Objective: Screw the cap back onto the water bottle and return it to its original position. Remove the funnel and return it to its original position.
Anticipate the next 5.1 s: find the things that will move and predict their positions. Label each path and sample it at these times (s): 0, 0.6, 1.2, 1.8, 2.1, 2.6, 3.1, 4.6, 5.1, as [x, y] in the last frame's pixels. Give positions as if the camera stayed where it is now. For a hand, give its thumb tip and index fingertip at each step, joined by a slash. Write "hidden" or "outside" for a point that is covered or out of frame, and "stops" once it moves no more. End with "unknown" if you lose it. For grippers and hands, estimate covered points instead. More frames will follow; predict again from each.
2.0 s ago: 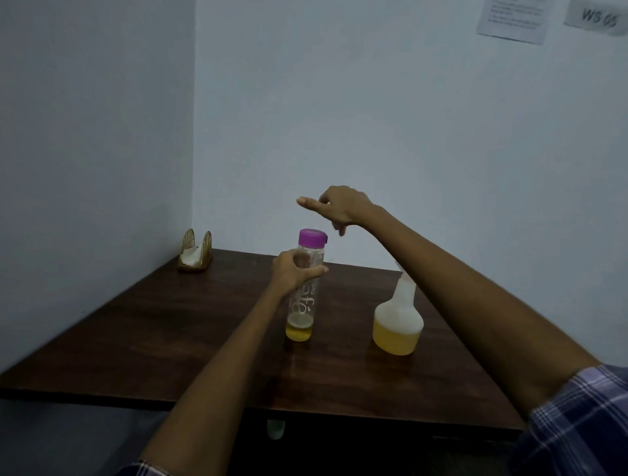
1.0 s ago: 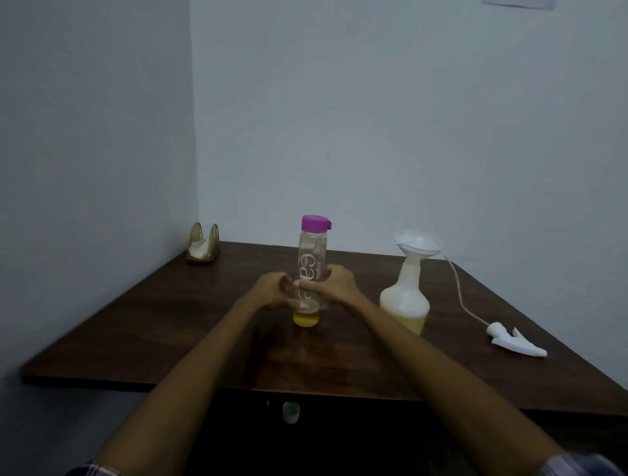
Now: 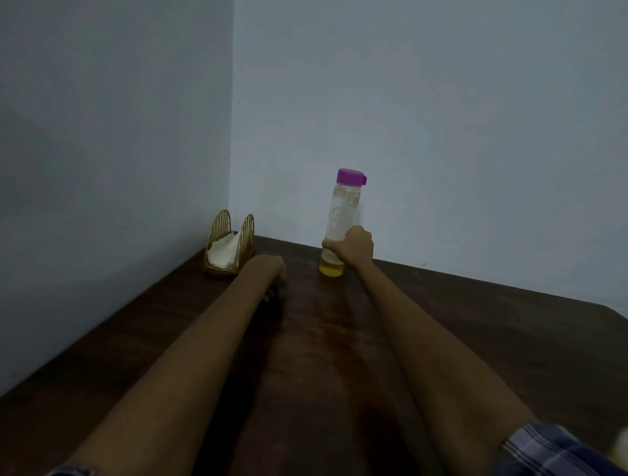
white funnel: outside outside outside outside outside outside outside [398, 270] [388, 273]
translucent spray bottle: [621, 449] [621, 449] [621, 449] outside outside outside outside outside outside
left hand: [281, 282]/[270, 277] [300, 308]/[274, 294] [458, 459]/[418, 437] outside outside outside outside [344, 312]/[318, 300] [347, 316]/[318, 306]
right hand: [322, 241]/[343, 237] [349, 263]/[364, 261] outside outside outside outside outside [410, 283]/[394, 273] [406, 283]/[403, 280]

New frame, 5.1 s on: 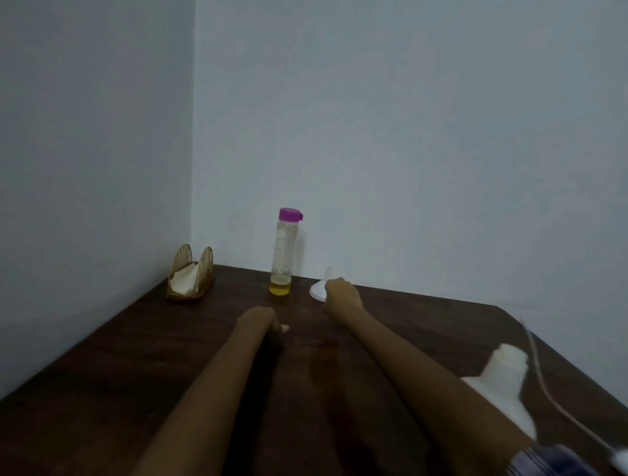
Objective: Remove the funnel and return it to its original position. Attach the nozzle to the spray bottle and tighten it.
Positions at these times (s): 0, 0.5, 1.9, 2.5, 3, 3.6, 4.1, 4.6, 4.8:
translucent spray bottle: [500, 398] [500, 398] [493, 419] [491, 418] [491, 417] [486, 418] [491, 418] [491, 414] [486, 413]
white trigger spray nozzle: [620, 459] hidden outside outside [526, 293] [472, 309] [494, 308] [491, 306] [482, 304]
left hand: [285, 326]/[264, 320] [365, 360]/[353, 338] [517, 396]/[474, 372] [515, 395]/[474, 370] [512, 398]/[473, 373] [506, 397]/[475, 377] [512, 396]/[480, 380] [514, 391]/[469, 363] [509, 378]/[491, 348]
right hand: [331, 297]/[331, 295] [447, 256]/[456, 271] outside outside [568, 333]/[561, 297] [505, 355]/[496, 330] [495, 339]/[528, 347] [506, 344]/[520, 307] [509, 348]/[502, 314]

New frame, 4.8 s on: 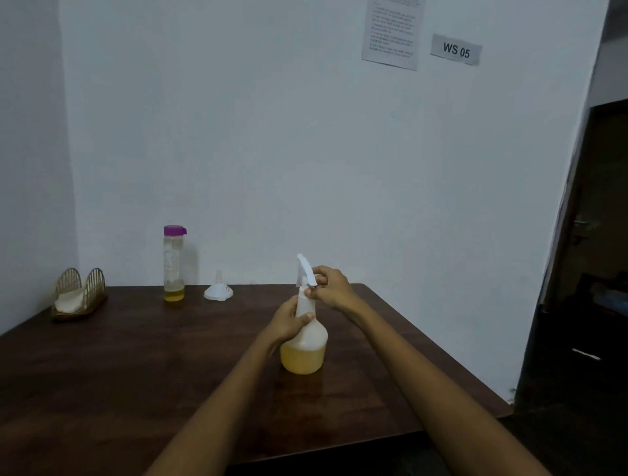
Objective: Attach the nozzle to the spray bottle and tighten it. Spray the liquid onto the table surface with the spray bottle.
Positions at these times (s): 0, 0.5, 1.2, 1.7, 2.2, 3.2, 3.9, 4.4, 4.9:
translucent spray bottle: [305, 340] [302, 340] [311, 341] [318, 339] [320, 338] [308, 400] [286, 461] outside outside
white trigger spray nozzle: [305, 272] [302, 272] [312, 273] [317, 273] [315, 272] [267, 300] [221, 366] [224, 369] [233, 384]
left hand: [312, 312]/[308, 298] [309, 308]/[310, 300] [319, 306]/[321, 294] [327, 305]/[328, 297] [327, 305]/[324, 298] [166, 348]/[171, 338] [9, 398]/[25, 374] [49, 403]/[64, 381] [70, 411]/[81, 390]
right hand: [306, 292]/[308, 273] [305, 293]/[301, 279] [311, 297]/[312, 282] [314, 296]/[320, 293] [317, 295]/[323, 292] [242, 299]/[238, 322] [190, 340]/[199, 371] [208, 400]/[192, 408] [195, 379]/[205, 407]

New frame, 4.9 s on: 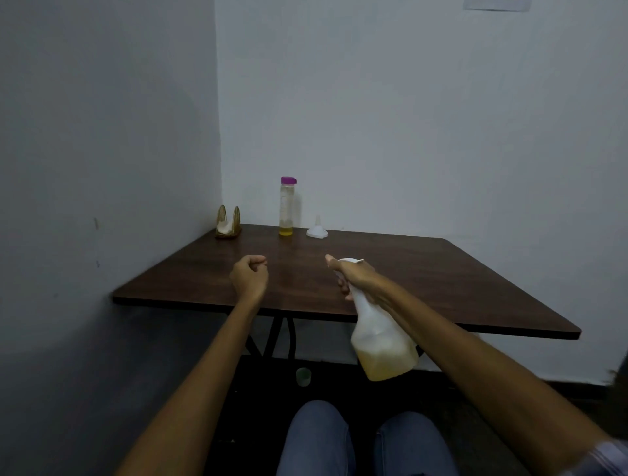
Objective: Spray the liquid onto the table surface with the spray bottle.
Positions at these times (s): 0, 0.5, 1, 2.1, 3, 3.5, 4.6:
translucent spray bottle: [381, 339] [359, 327] [365, 325] [395, 335] [455, 350] [457, 355] [431, 344]
white trigger spray nozzle: [349, 263] [350, 247] [355, 247] [355, 259] [420, 271] [423, 276] [389, 266]
left hand: [258, 267]/[261, 258] [303, 256]/[307, 256] [337, 232]/[346, 242] [260, 255]/[266, 251] [292, 260]/[298, 256] [291, 262]/[296, 257] [281, 259]/[286, 258]
right hand: [327, 257]/[332, 274] [332, 256]/[324, 256] [332, 255]/[327, 251] [334, 260]/[334, 269] [402, 275]/[398, 275] [404, 279]/[401, 279] [375, 275]/[370, 272]

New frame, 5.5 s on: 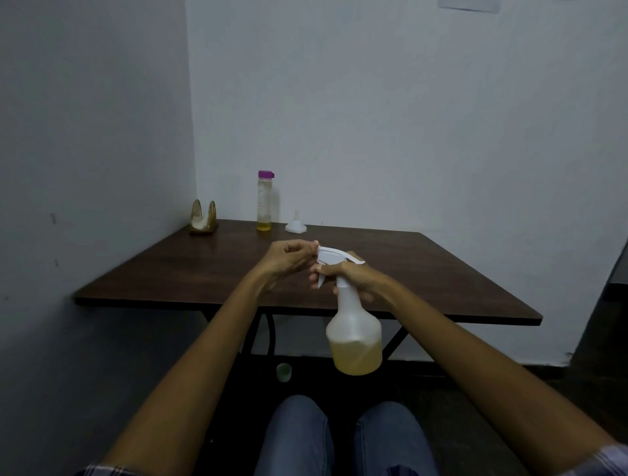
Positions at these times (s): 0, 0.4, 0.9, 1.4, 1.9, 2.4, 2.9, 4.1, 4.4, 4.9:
translucent spray bottle: [353, 332] [358, 334] [367, 332] [376, 329] [374, 334] [367, 334] [366, 335] [408, 335] [400, 334] [380, 329]
white trigger spray nozzle: [335, 256] [338, 258] [336, 257] [339, 254] [338, 259] [345, 254] [348, 258] [374, 260] [359, 259] [345, 254]
left hand: [316, 245]/[321, 248] [323, 242]/[322, 260] [304, 235]/[308, 257] [232, 240]/[246, 251] [305, 242]/[310, 260] [325, 255]/[329, 246] [324, 249]/[327, 243] [275, 254]/[274, 248] [267, 256]/[267, 251] [254, 257]/[255, 252]
right hand: [315, 269]/[311, 271] [320, 271]/[317, 273] [317, 257]/[312, 264] [318, 253]/[317, 257] [320, 255]/[313, 262] [328, 250]/[322, 268] [328, 252]/[325, 272] [356, 264]/[354, 262] [342, 262]/[339, 263] [328, 260]/[327, 263]

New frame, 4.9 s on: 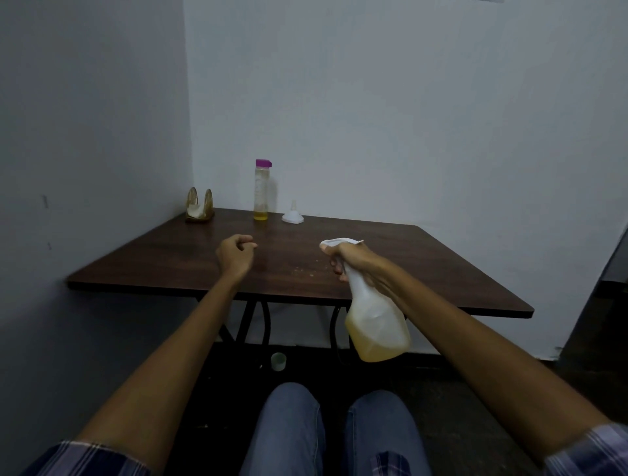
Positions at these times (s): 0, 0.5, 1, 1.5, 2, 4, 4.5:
translucent spray bottle: [374, 318] [388, 308] [399, 295] [383, 262] [385, 252] [364, 285] [357, 291]
white trigger spray nozzle: [341, 243] [355, 233] [363, 228] [384, 201] [383, 198] [329, 224] [319, 231]
left hand: [249, 245]/[251, 240] [257, 245]/[256, 240] [256, 243]/[256, 237] [289, 218]/[291, 214] [377, 190]/[375, 188] [278, 232]/[273, 228] [234, 243]/[233, 234]
right hand: [323, 249]/[322, 251] [336, 235]/[334, 239] [345, 218]/[341, 233] [367, 203]/[357, 209] [365, 208]/[363, 199] [312, 218]/[309, 231] [305, 224]/[302, 236]

